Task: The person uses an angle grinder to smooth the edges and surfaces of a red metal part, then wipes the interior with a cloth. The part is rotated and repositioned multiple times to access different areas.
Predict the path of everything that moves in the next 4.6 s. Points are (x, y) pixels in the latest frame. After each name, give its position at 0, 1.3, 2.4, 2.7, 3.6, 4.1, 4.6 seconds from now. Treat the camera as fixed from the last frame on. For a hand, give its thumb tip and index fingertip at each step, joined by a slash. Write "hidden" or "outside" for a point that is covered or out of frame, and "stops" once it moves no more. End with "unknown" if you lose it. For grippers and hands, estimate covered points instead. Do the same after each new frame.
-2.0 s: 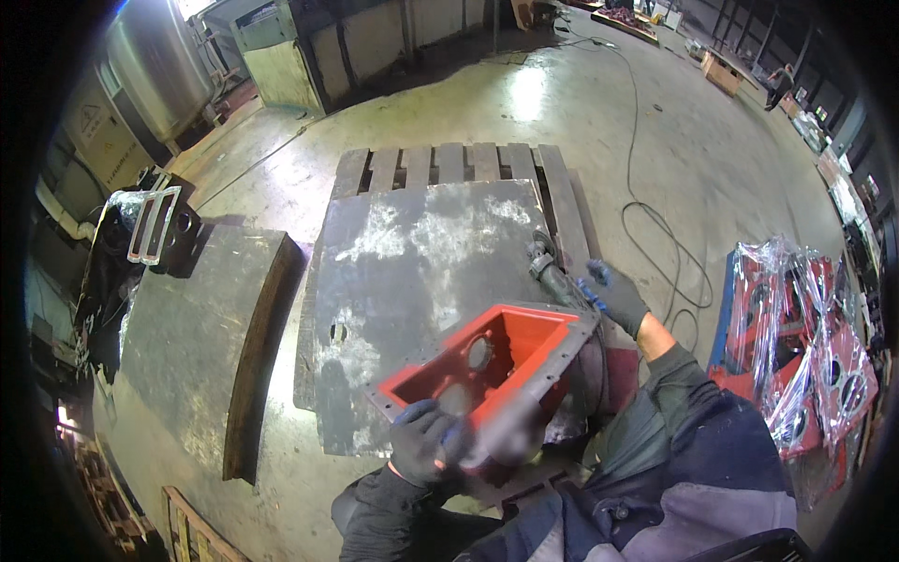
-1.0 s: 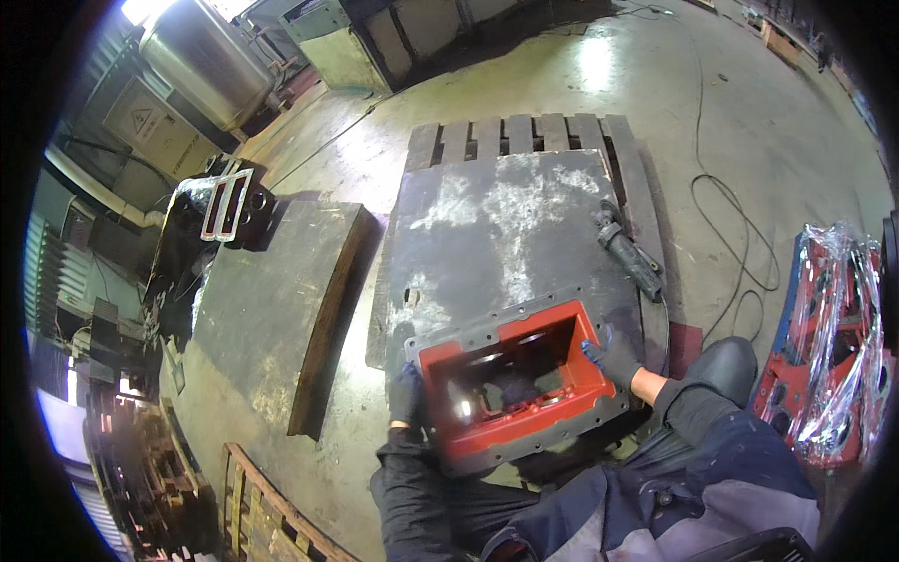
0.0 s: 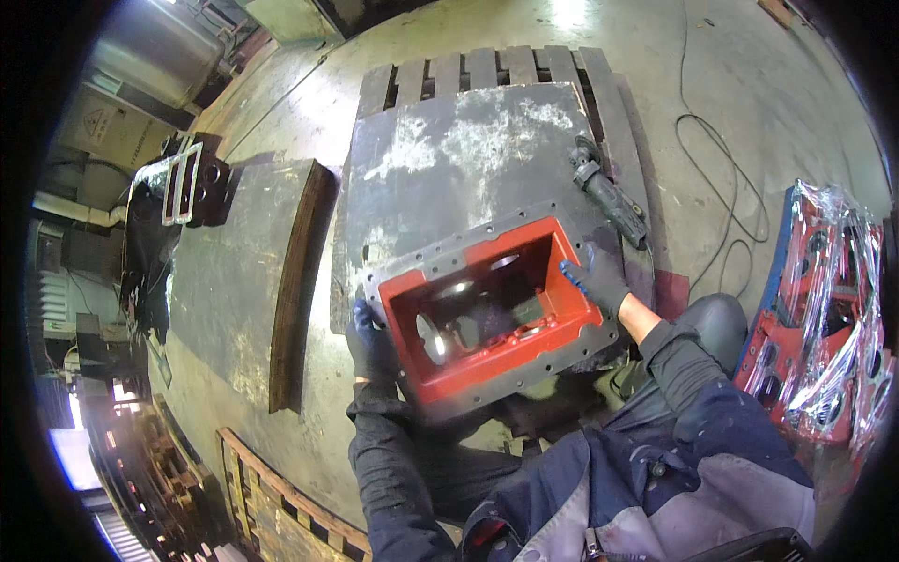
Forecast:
red cast metal housing: (487, 312) (520, 310) (504, 288) (485, 300) (470, 299) (417, 311) (403, 319)
left hand: (356, 302)/(383, 314) (374, 325)/(411, 308) (349, 297)/(378, 275) (346, 307)/(364, 293) (360, 303)/(345, 321) (333, 316)/(327, 327) (328, 317)/(323, 325)
right hand: (563, 264)/(581, 247) (611, 251)/(624, 259) (598, 249)/(615, 263) (569, 252)/(586, 261) (545, 320)/(561, 335) (479, 391)/(488, 365) (431, 398)/(444, 377)

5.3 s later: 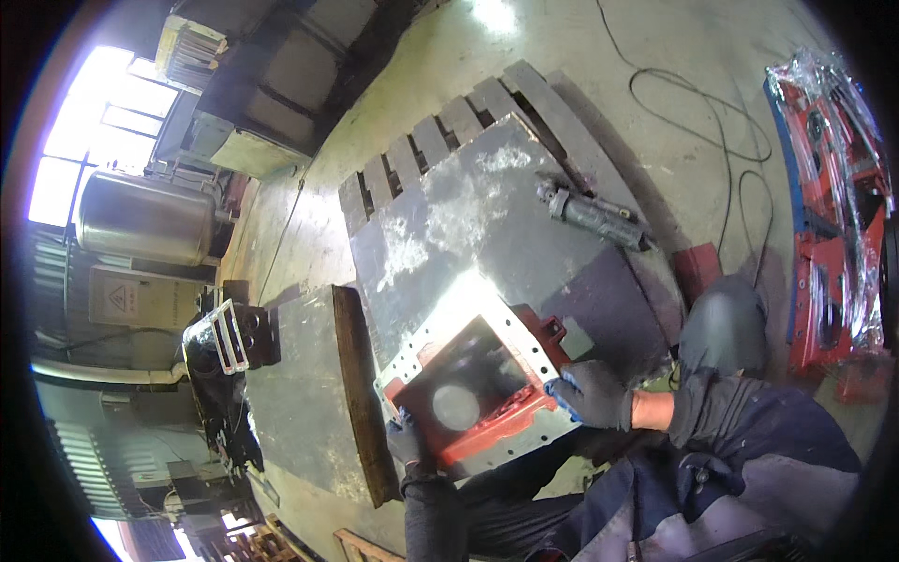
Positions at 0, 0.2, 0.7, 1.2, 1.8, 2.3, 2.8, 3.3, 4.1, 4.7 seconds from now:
red cast metal housing: (475, 382) (493, 365) (504, 344) (513, 353) (486, 370) stops
corded angle grinder: (590, 216) (590, 216) (583, 208) (579, 200) (538, 336) (483, 368) (497, 424) (416, 385) (528, 241) (649, 291)
left hand: (404, 408)/(403, 422) (415, 399)/(408, 414) (427, 384)/(408, 396) (443, 385)/(416, 400) (521, 341)/(546, 315) (453, 385)/(493, 347) (529, 413)/(558, 389) (486, 387)/(498, 360) (545, 397)/(562, 370) (412, 418)/(436, 384)
right hand: (545, 386)/(559, 396) (578, 337)/(589, 355) (588, 245)/(600, 225) (601, 225)/(602, 198) (565, 383)/(541, 327) (509, 430)/(482, 359) (537, 455)/(460, 424) (447, 409)/(391, 364) (501, 273)/(505, 246) (642, 297)/(636, 281)

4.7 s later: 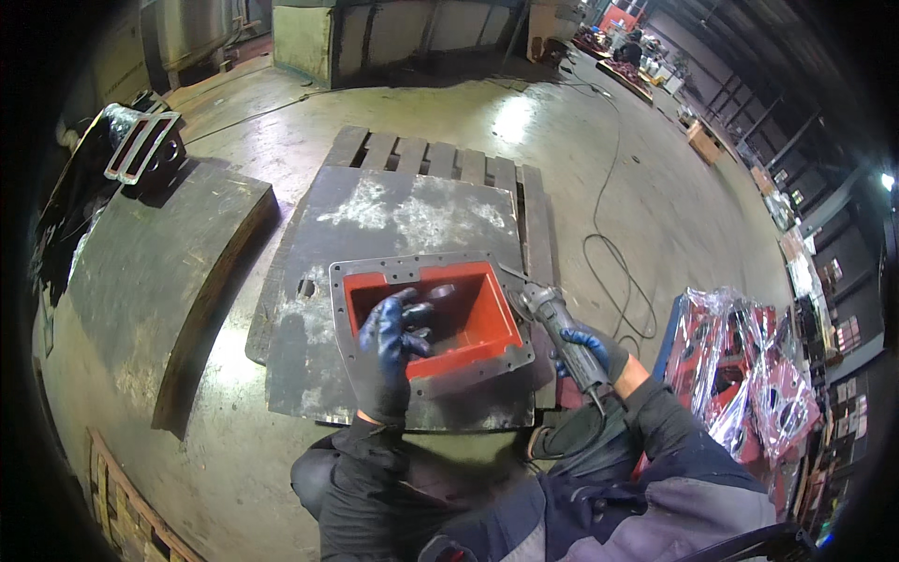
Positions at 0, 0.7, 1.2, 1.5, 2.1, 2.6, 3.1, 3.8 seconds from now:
corded angle grinder: (565, 337) (467, 407) (495, 412) (571, 381) (489, 310) (478, 303) (558, 305) (542, 296)
left hand: (385, 302)/(410, 294) (211, 323)/(234, 293) (215, 316)/(234, 286) (255, 291)/(277, 267) (285, 274)/(307, 258) (286, 276)/(312, 256) (329, 263)/(351, 251) (498, 308)/(518, 317)
right hand: (567, 332)/(554, 330) (486, 438)/(473, 376) (516, 449)/(494, 384) (579, 421)/(571, 364) (502, 361)/(503, 298) (493, 346)/(492, 287) (550, 333)/(556, 287) (520, 339)/(518, 306)

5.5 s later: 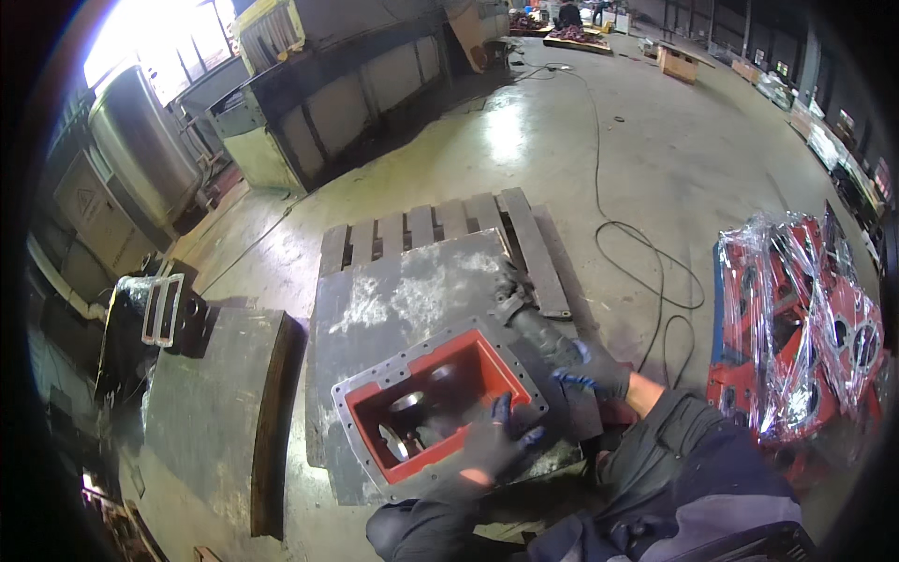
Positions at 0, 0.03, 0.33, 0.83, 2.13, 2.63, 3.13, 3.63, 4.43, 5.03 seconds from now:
corded angle grinder: (541, 330) (541, 327) (545, 299) (499, 284) stops
metal hand file: (551, 313) (551, 313) (551, 313) (551, 313) (526, 320) (535, 359) (538, 356) (556, 363) (541, 459) (505, 454)
left hand: (528, 431)/(504, 398) (531, 436)/(504, 397) (497, 427)/(492, 405) (499, 430)/(490, 401) (501, 414)/(493, 392) (358, 401)/(320, 397) (347, 416)/(358, 408) (355, 420)/(321, 418) (335, 393)/(338, 383) (325, 382)/(330, 363)
right hand: (549, 376)/(548, 356) (555, 368)/(556, 349) (560, 338)/(571, 328) (529, 305)/(523, 277) (548, 345)/(546, 339) (541, 377)/(544, 378) (536, 372)/(538, 373) (561, 365)/(559, 354) (552, 471)/(538, 460) (531, 488)/(519, 485)

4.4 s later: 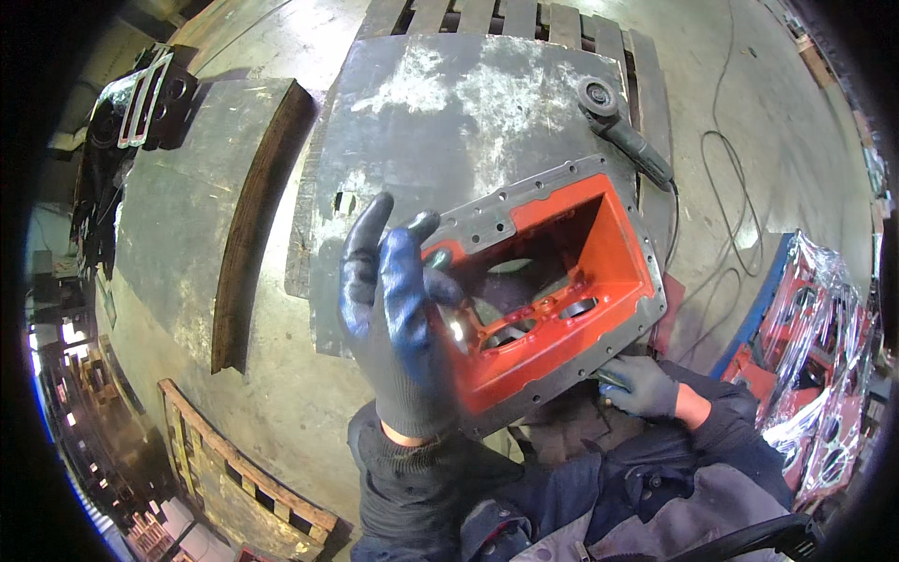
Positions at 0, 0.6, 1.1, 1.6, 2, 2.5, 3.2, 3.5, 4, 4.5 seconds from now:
metal hand file: (601, 377) (555, 345) (522, 322) (581, 391) (529, 329) (510, 338) (523, 325) (527, 320) (580, 391) (564, 372)
left hand: (388, 238)/(389, 205) (377, 215)/(390, 165) (387, 241)/(343, 181) (358, 221)/(367, 168) (375, 231)/(359, 172) (426, 236)/(388, 169) (386, 202)/(388, 159) (379, 201)/(384, 155) (366, 176)/(398, 154) (648, 278)/(611, 205)
right hand: (604, 395)/(594, 372) (568, 398)/(554, 386) (577, 396)/(580, 390) (573, 404)/(556, 394) (583, 403)/(579, 390) (566, 405)/(556, 394) (563, 397)/(555, 383) (562, 391)/(562, 369) (578, 404)/(570, 383) (709, 344)/(694, 307)

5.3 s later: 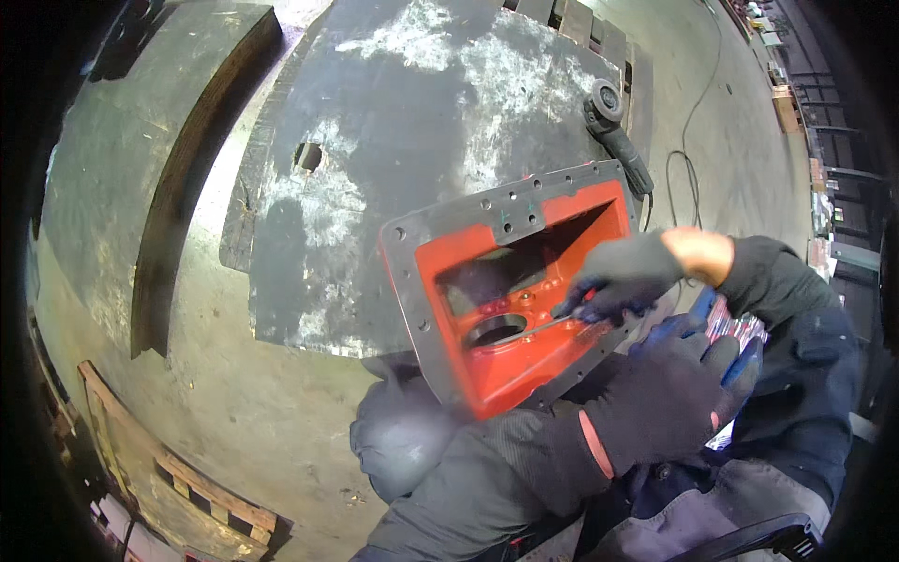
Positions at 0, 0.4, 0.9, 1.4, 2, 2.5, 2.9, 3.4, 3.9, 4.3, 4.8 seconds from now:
metal hand file: (534, 330) (540, 330) (545, 332) (586, 377) (592, 366) (592, 365) (584, 364) (569, 297) (591, 367) (586, 362) (677, 363)
left hand: (726, 403)/(750, 354) (728, 405)/(752, 352) (729, 402)/(753, 353) (717, 419)/(739, 386) (689, 253)/(677, 197) (694, 253)/(673, 198) (698, 246)/(677, 190) (683, 233)/(662, 181) (692, 234)/(672, 177) (694, 234)/(673, 177) (680, 210)/(661, 149)
right hand: (609, 306)/(601, 308) (598, 328)/(595, 328) (611, 329)/(586, 316) (686, 397)/(670, 369) (598, 390)/(599, 359) (592, 380)/(595, 356) (584, 376)/(576, 358) (594, 375)/(596, 357) (588, 375)/(587, 358) (583, 374)/(587, 350) (703, 408)/(703, 379)

